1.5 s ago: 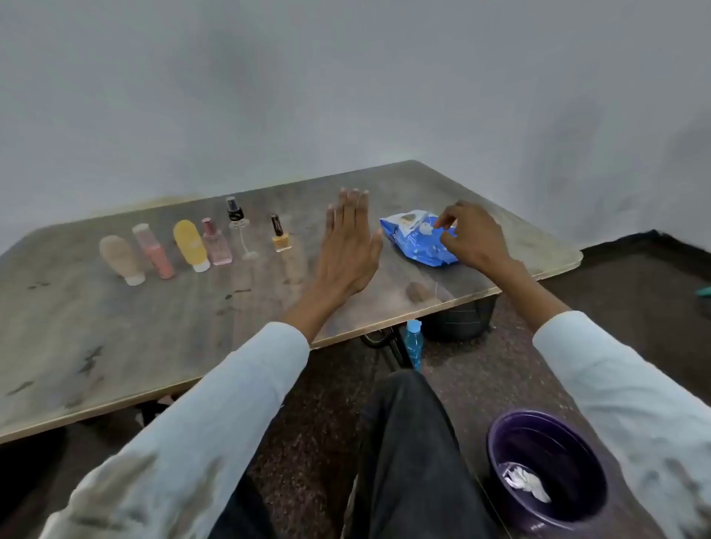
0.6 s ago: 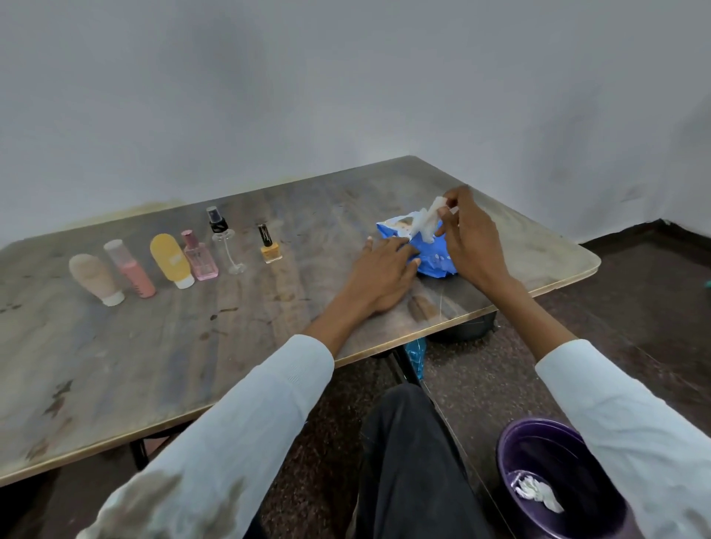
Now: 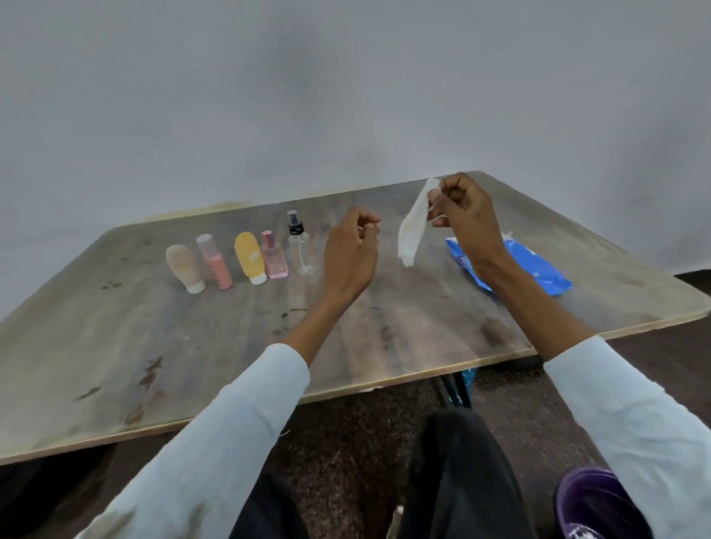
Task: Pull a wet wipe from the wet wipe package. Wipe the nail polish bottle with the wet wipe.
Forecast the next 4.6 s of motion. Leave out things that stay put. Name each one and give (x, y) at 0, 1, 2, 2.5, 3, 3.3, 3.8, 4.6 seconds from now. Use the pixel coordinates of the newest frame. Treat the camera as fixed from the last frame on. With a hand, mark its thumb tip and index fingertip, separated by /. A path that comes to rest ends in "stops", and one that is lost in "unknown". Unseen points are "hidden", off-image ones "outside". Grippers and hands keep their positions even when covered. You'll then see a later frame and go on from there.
white wet wipe: (414, 223) (328, 226) (332, 224) (326, 233) (339, 238) (353, 238) (366, 225) (353, 234)
left hand: (366, 228)/(377, 226) (311, 215)/(316, 225) (311, 218)/(313, 226) (334, 227)/(331, 232) (318, 217)/(316, 215) (343, 223)/(346, 222) (342, 249)/(329, 226) (336, 252)/(340, 248)
right hand: (434, 196)/(438, 198) (342, 203)/(343, 205) (341, 206)/(348, 212) (332, 195)/(325, 221) (332, 205)/(327, 238) (341, 196)/(320, 224) (372, 195)/(367, 209) (347, 217)/(348, 224)

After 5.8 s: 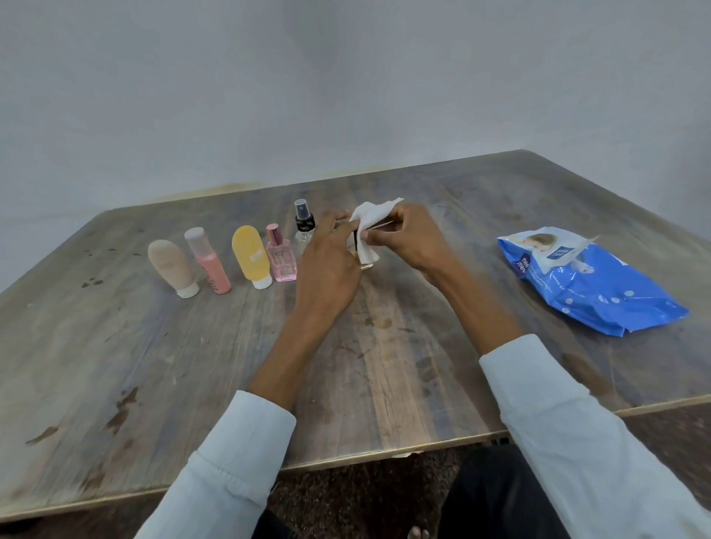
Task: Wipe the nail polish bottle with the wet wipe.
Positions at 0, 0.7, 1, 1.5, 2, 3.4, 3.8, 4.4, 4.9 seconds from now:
left hand: (352, 252)/(361, 222) (361, 250)/(365, 231) (356, 247)/(361, 226) (347, 245)/(355, 223) (345, 247)/(354, 230) (344, 240)/(353, 230) (343, 244)/(354, 231) (346, 244)/(355, 231) (332, 244)/(347, 231)
right hand: (369, 239)/(368, 230) (364, 248)/(361, 244) (364, 250)/(364, 244) (362, 239)/(360, 238) (365, 246)/(364, 245) (360, 242)/(361, 241) (361, 251)/(366, 246) (363, 245)/(367, 244) (355, 246)/(356, 250)

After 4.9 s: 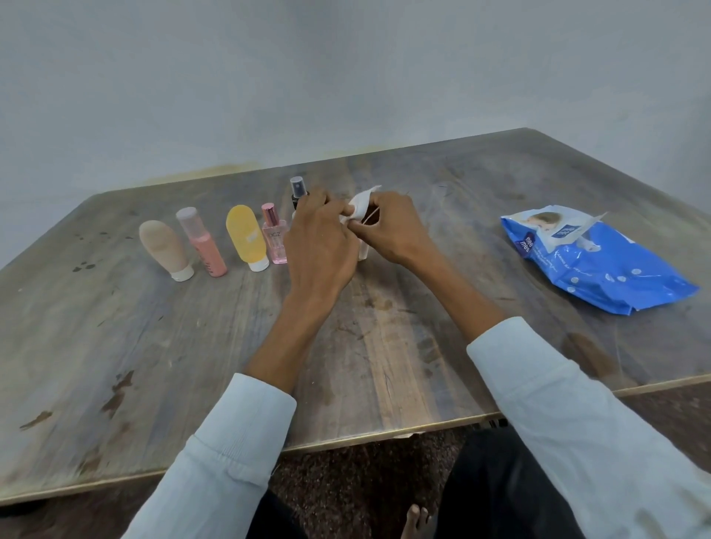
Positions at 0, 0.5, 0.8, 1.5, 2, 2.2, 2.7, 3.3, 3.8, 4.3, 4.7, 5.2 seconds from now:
white wet wipe: (360, 209) (360, 205) (360, 203) (360, 209) (375, 211) (377, 217) (383, 212) (378, 217) (379, 216) (381, 215) (381, 212) (389, 208)
yellow nail polish bottle with black cap: hidden hidden hidden (356, 250) (356, 243) (362, 244) (366, 244) (365, 244) (365, 244) (367, 244) (369, 242) (373, 244)
left hand: (330, 224)/(346, 210) (338, 220)/(347, 207) (334, 220)/(341, 208) (349, 217)/(343, 208) (358, 228)/(352, 229) (365, 234)/(365, 215) (357, 260)/(372, 226) (368, 248)/(360, 224) (368, 253)/(364, 232) (360, 262)/(360, 223) (365, 264)/(361, 215) (366, 257)/(376, 235)
right hand: (354, 226)/(355, 230) (358, 212)/(359, 213) (349, 211)/(354, 211) (369, 200)/(367, 203) (388, 197)/(387, 200) (383, 205)/(387, 211) (385, 203)/(389, 210) (380, 211)/(384, 215) (380, 210)/(386, 216) (387, 202)/(393, 205) (388, 201)/(392, 207) (398, 197)/(400, 204)

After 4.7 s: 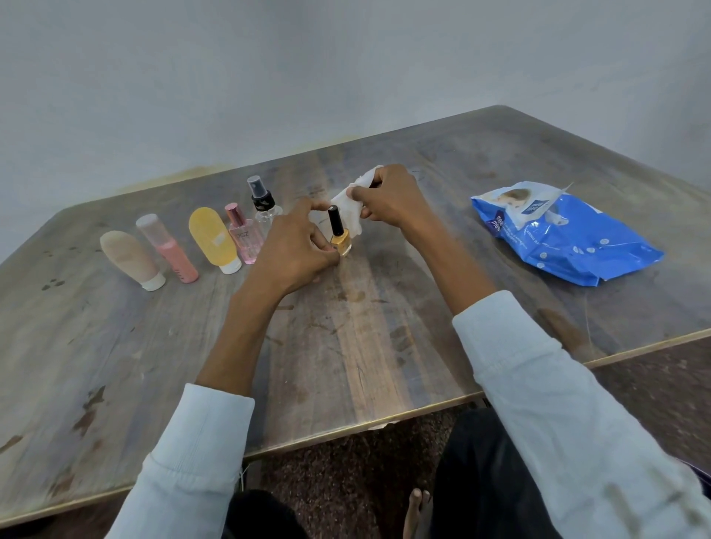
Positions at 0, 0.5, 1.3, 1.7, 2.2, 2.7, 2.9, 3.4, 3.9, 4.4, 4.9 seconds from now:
white wet wipe: (349, 203) (357, 198) (328, 133) (294, 142) (315, 138) (269, 155) (300, 136) (314, 131) (287, 153) (292, 157) (311, 147)
yellow nail polish bottle with black cap: (339, 235) (344, 236) (292, 161) (277, 149) (288, 159) (264, 140) (273, 151) (284, 153) (279, 158) (275, 159) (290, 161)
left hand: (336, 257)/(328, 208) (338, 250)/(346, 227) (286, 169)/(302, 174) (276, 162)/(301, 168) (275, 172)/(296, 169) (269, 166)/(285, 163) (265, 161)/(291, 159) (269, 169)/(294, 161) (273, 172)/(297, 168) (265, 167)/(295, 168) (280, 174)/(300, 167)
right hand: (355, 191)/(360, 197) (364, 186)/(368, 193) (318, 139)/(324, 137) (292, 164)/(300, 160) (306, 159)/(312, 154) (283, 173)/(282, 165) (293, 158)/(302, 152) (304, 149)/(313, 146) (288, 166)/(292, 159) (291, 176)/(297, 166) (299, 158)/(308, 155)

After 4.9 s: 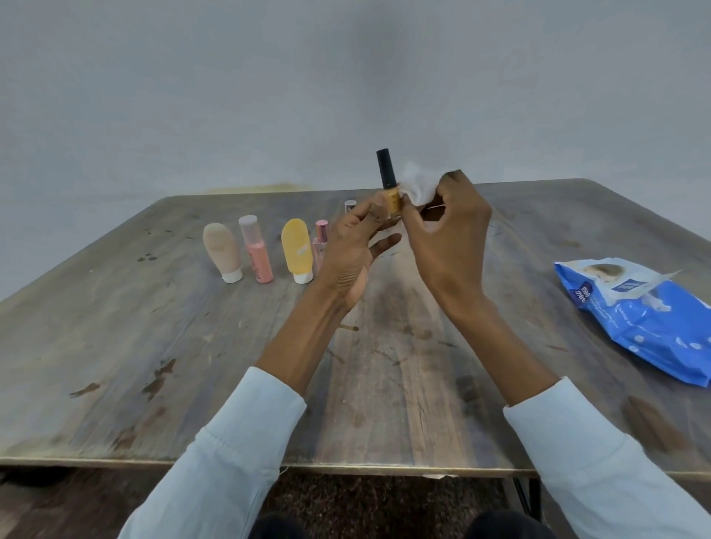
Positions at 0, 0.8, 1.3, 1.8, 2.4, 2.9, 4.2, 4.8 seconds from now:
white wet wipe: (419, 184) (407, 179) (417, 179) (417, 190) (428, 183) (421, 196) (416, 179) (391, 184)
yellow nail polish bottle with black cap: (391, 193) (364, 184) (368, 185) (380, 183) (391, 181) (388, 190) (384, 186) (369, 179)
left hand: (380, 203)/(398, 200) (366, 196)/(381, 193) (378, 194)/(372, 190) (363, 193)/(387, 188) (376, 187)/(390, 174) (369, 191)/(384, 187) (375, 200)/(395, 197) (371, 196)/(382, 195)
right hand: (404, 193)/(413, 191) (393, 196)/(406, 194) (406, 193)/(415, 197) (406, 204)/(409, 198) (416, 198)/(420, 201) (409, 200)/(420, 215) (403, 192)/(413, 191) (391, 202)/(395, 193)

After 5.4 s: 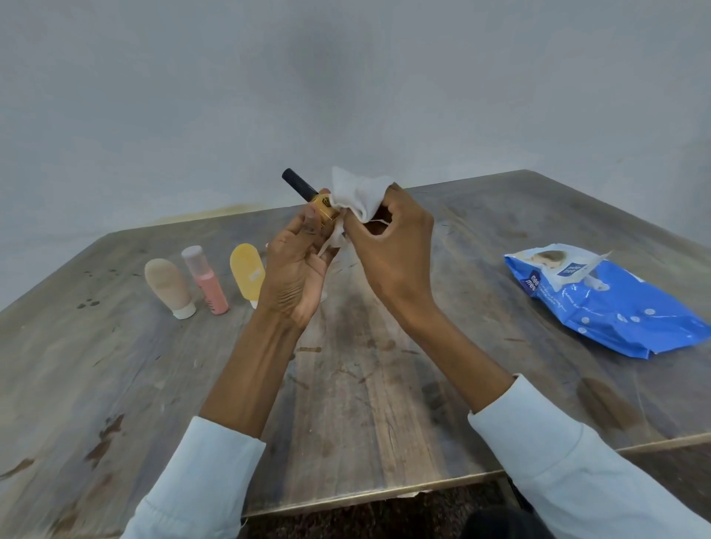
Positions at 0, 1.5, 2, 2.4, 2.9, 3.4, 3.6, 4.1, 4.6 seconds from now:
white wet wipe: (357, 194) (372, 186) (371, 195) (369, 195) (345, 201) (330, 222) (331, 216) (331, 221) (361, 198)
yellow nail polish bottle with black cap: (318, 201) (337, 202) (344, 208) (345, 208) (324, 212) (333, 203) (331, 210) (326, 240) (323, 199)
left hand: (314, 212)/(329, 203) (335, 211)/(325, 183) (333, 211)/(316, 179) (336, 211)/(313, 193) (344, 208)/(288, 189) (342, 213)/(292, 194) (343, 216)/(293, 196) (351, 224)/(307, 199) (330, 204)/(306, 184)
right hand: (347, 210)/(356, 206) (369, 192)/(370, 201) (362, 199)/(367, 204) (361, 202)/(367, 207) (352, 214)/(346, 217) (343, 221)/(330, 214) (344, 220)/(331, 210) (349, 226)/(334, 222) (361, 201)/(359, 194)

